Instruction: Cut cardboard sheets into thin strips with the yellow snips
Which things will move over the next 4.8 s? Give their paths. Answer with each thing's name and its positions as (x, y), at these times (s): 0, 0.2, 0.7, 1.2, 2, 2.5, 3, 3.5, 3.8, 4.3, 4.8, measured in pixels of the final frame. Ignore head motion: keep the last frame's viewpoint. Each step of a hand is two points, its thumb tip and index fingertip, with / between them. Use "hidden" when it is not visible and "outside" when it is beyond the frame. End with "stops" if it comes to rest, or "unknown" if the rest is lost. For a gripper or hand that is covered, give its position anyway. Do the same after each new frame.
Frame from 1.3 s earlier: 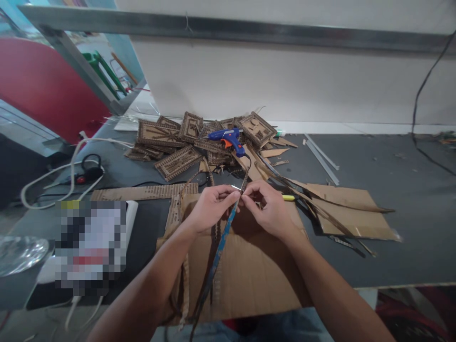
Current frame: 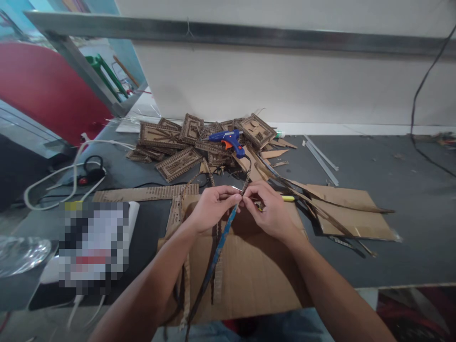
thin cardboard strip with bright blue patch: (222, 239) (222, 239) (224, 238) (228, 239) (227, 240) (228, 240) (230, 241) (229, 240) (229, 240) (232, 241) (248, 241)
thin corrugated cardboard strip with gray-blue side: (214, 237) (215, 236) (217, 234) (219, 235) (219, 236) (219, 236) (222, 235) (221, 235) (222, 235) (225, 235) (227, 234)
left hand: (244, 196)/(242, 196) (245, 197)/(241, 196) (244, 195)/(240, 194) (245, 199)/(245, 201) (245, 198)/(245, 201) (246, 199)/(245, 201) (245, 197)/(244, 200) (242, 193)/(242, 205) (243, 194)/(239, 204) (240, 190)/(237, 204) (237, 187)/(236, 198)

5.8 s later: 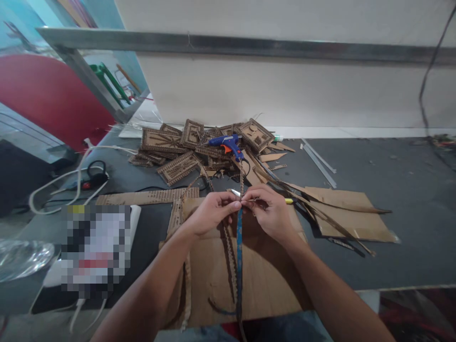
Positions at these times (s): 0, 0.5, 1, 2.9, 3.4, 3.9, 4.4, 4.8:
thin cardboard strip with bright blue patch: (239, 244) (241, 243) (241, 242) (229, 240) (220, 237) (222, 236) (226, 235) (227, 236)
thin corrugated cardboard strip with gray-blue side: (228, 237) (230, 237) (231, 235) (230, 233) (227, 233) (227, 231) stops
left hand: (245, 204)/(241, 210) (245, 204)/(240, 210) (243, 200)/(240, 208) (238, 197)/(238, 200) (233, 193)/(234, 189) (239, 197)/(240, 194) (238, 196)/(239, 197) (243, 200)/(243, 209)
right hand: (246, 199)/(244, 203) (247, 201)/(244, 207) (247, 201)/(244, 207) (352, 310)/(352, 308) (245, 193)/(239, 193) (245, 196)/(238, 197) (244, 194)/(244, 194) (246, 190)/(240, 193)

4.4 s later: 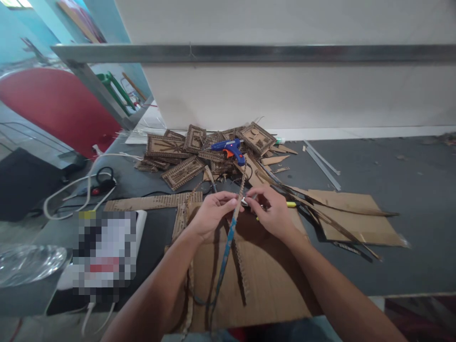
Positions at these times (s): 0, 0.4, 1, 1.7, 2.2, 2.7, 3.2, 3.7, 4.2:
thin cardboard strip with bright blue patch: (229, 239) (231, 240) (235, 237) (244, 233) (241, 236) (271, 233) (248, 231) (243, 233) (242, 239)
thin corrugated cardboard strip with gray-blue side: (229, 232) (232, 233) (232, 232) (232, 235) (233, 240) (231, 237) (223, 242) (226, 247) (226, 252)
left hand: (241, 200)/(242, 201) (246, 204)/(247, 213) (249, 210)/(248, 210) (253, 220)/(251, 215) (256, 225)/(251, 218) (248, 212)/(243, 218) (246, 208)/(247, 208) (253, 207)/(250, 210) (253, 209)/(248, 218)
right hand: (247, 198)/(247, 198) (249, 195)/(243, 197) (259, 186)/(261, 195) (281, 174)/(275, 180) (259, 187)/(255, 193) (283, 173)/(275, 186) (256, 197)/(248, 193) (253, 198)/(247, 196) (253, 206)/(246, 203)

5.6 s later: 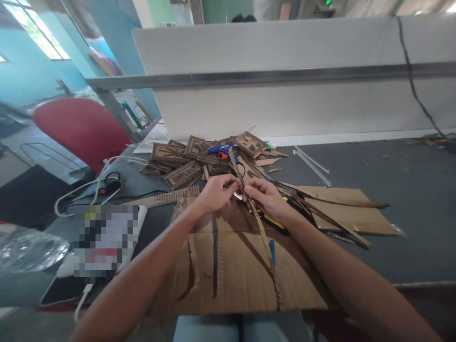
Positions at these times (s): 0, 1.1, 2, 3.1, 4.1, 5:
thin cardboard strip with bright blue patch: (259, 223) (253, 227) (254, 229) (266, 229) (260, 232) (251, 235)
right hand: (245, 188)/(243, 191) (238, 196)/(240, 199) (237, 202)/(241, 205) (241, 194)/(241, 199) (240, 197)/(241, 203) (237, 202)/(239, 212)

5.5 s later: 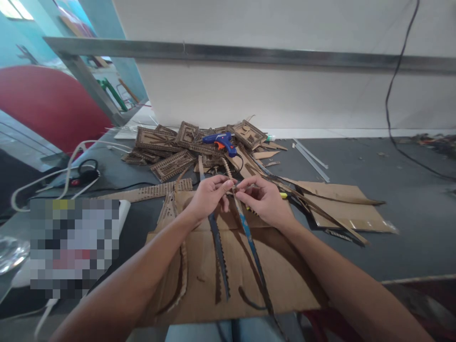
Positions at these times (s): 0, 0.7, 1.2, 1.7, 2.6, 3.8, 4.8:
thin cardboard strip with bright blue patch: (249, 236) (234, 234) (228, 234) (225, 235) (227, 236) (233, 235) (233, 234)
left hand: (238, 181)/(236, 185) (238, 184)/(238, 188) (236, 188)/(235, 180) (235, 187)/(234, 180) (242, 196)/(241, 180) stops
right hand: (235, 194)/(239, 191) (240, 200)/(227, 193) (238, 201)/(227, 196) (238, 201)/(227, 194) (255, 181)/(253, 183) (254, 183)/(252, 193) (246, 195)/(246, 203)

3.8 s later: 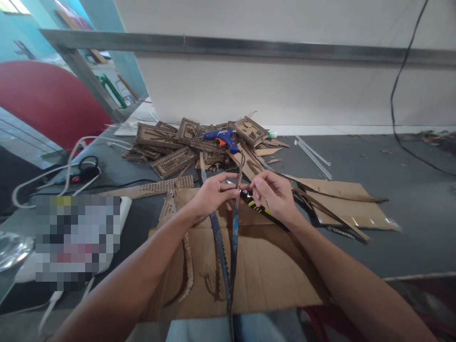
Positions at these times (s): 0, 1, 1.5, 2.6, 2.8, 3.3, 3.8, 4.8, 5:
left hand: (243, 191)/(240, 177) (244, 193)/(240, 178) (244, 193)/(241, 180) (244, 193)/(242, 179) (244, 193)/(244, 179) (245, 195)/(245, 181) (246, 196)/(245, 184) (246, 196)/(245, 196) (246, 197)/(245, 197)
right hand: (257, 179)/(254, 190) (249, 191)/(247, 200) (253, 187)/(249, 197) (244, 190)/(241, 183) (244, 191)/(240, 180) (245, 191)/(236, 184) (245, 191)/(238, 185) (245, 189)/(241, 180) (244, 190)/(241, 179)

